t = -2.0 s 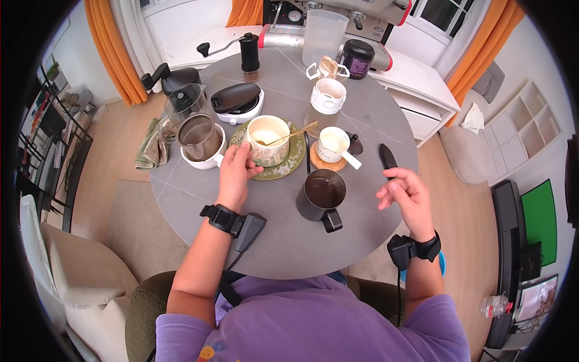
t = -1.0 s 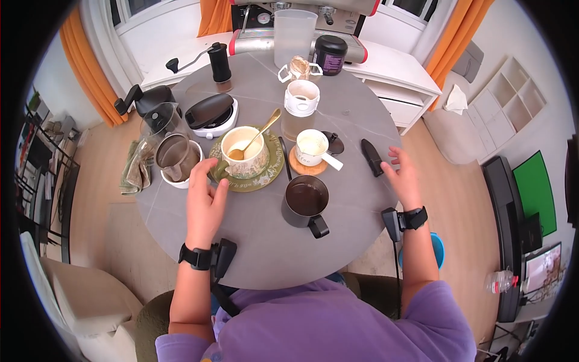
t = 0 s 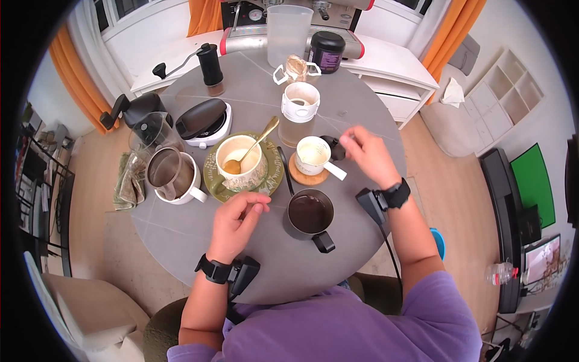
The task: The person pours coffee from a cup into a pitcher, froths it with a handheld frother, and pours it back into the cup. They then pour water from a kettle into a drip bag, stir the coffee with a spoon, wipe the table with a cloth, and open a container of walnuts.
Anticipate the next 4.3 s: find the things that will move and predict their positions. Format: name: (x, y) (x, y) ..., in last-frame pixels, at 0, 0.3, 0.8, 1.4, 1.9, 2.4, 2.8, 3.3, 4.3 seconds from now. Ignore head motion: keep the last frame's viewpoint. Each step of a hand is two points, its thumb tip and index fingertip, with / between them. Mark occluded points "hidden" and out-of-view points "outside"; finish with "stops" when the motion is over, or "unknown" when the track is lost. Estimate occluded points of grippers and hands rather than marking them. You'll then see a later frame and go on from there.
black handheld milk frother: (370, 153) (367, 148) (369, 153) (370, 158) (388, 155) (350, 198) (347, 183) (412, 142) (320, 177)
left hand: (260, 207)/(266, 201) (260, 208)/(266, 204) (256, 207)/(263, 202) (257, 208)/(263, 204) (254, 208)/(261, 205) (286, 224)/(293, 193) (310, 223)/(301, 202) (287, 197)/(285, 171) unknown
right hand: (340, 146)/(345, 142) (332, 167)/(340, 163) (340, 145)/(336, 139) (366, 157)/(370, 140) (384, 156)/(384, 144) (360, 209)/(352, 175) (333, 211)/(341, 124) (371, 198)/(447, 56) (306, 203)/(321, 151)

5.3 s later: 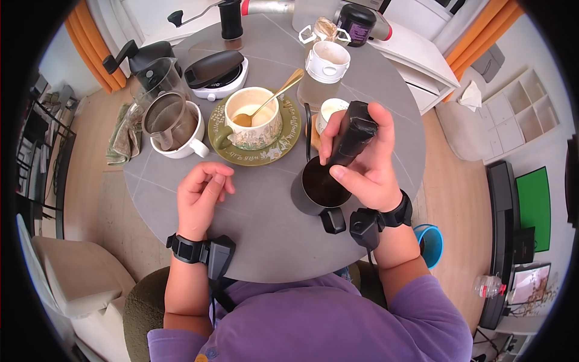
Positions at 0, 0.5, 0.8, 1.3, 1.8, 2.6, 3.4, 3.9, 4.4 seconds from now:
black handheld milk frother: (352, 135) (356, 136) (357, 136) (359, 135) (360, 140) (367, 140) (372, 140) stops

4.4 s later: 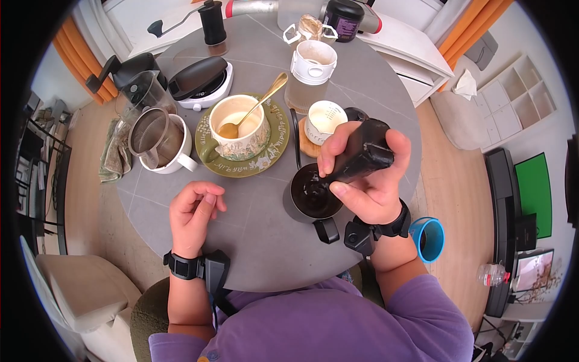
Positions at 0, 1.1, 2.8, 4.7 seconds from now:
black handheld milk frother: (361, 152) (346, 146) (361, 146) (360, 146)
right hand: (330, 192)/(392, 128) (323, 184)/(367, 121) (333, 187)/(390, 117) (330, 186)/(393, 117)

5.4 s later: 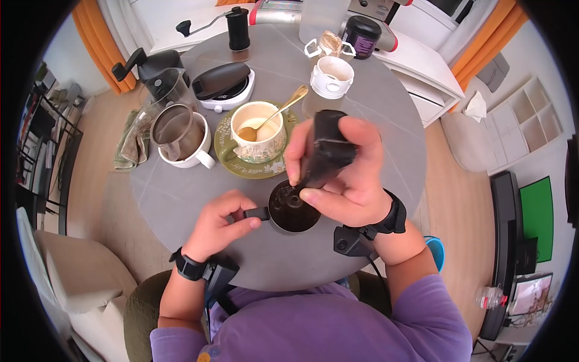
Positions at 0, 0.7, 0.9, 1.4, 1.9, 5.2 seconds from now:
black handheld milk frother: (326, 150) (305, 166) (303, 166) (306, 163) (315, 157) hidden
black gooseneck pitcher: (294, 207) (282, 206) stops
right hand: (304, 192)/(349, 109) (288, 204)/(312, 141) (286, 202)/(310, 143) (288, 202)/(315, 139) (294, 198)/(330, 132) unknown

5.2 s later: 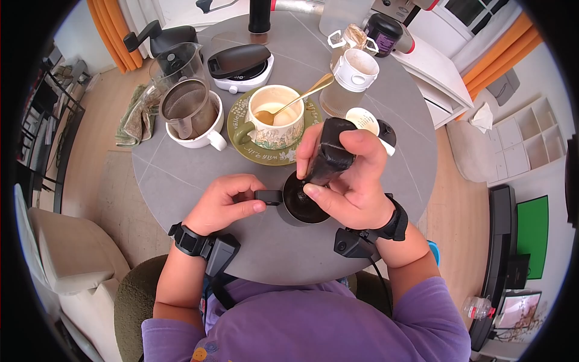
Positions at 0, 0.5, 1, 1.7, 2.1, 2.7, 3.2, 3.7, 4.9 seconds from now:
black handheld milk frother: hidden (337, 150) (352, 148) (362, 146) (367, 144) (376, 141) (374, 143) (372, 143) (343, 148)

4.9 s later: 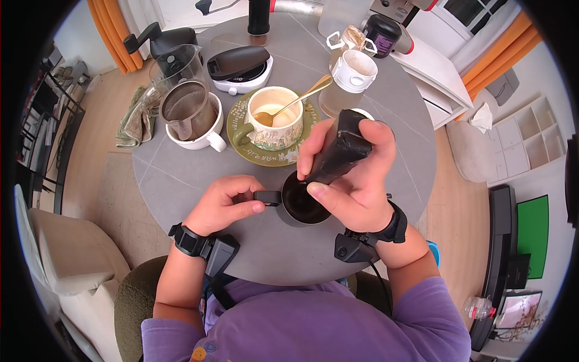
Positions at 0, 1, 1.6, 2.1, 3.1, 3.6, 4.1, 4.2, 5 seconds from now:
black handheld milk frother: (340, 148) (345, 146) (355, 146) (362, 145) (358, 145) (345, 147) stops
right hand: (310, 191)/(361, 117) (313, 185)/(372, 118) (316, 186)/(386, 117) (322, 187)/(389, 120) (319, 186)/(386, 118) (313, 186)/(370, 121) (312, 185)/(368, 120) (312, 185)/(369, 121) (315, 180)/(359, 126)

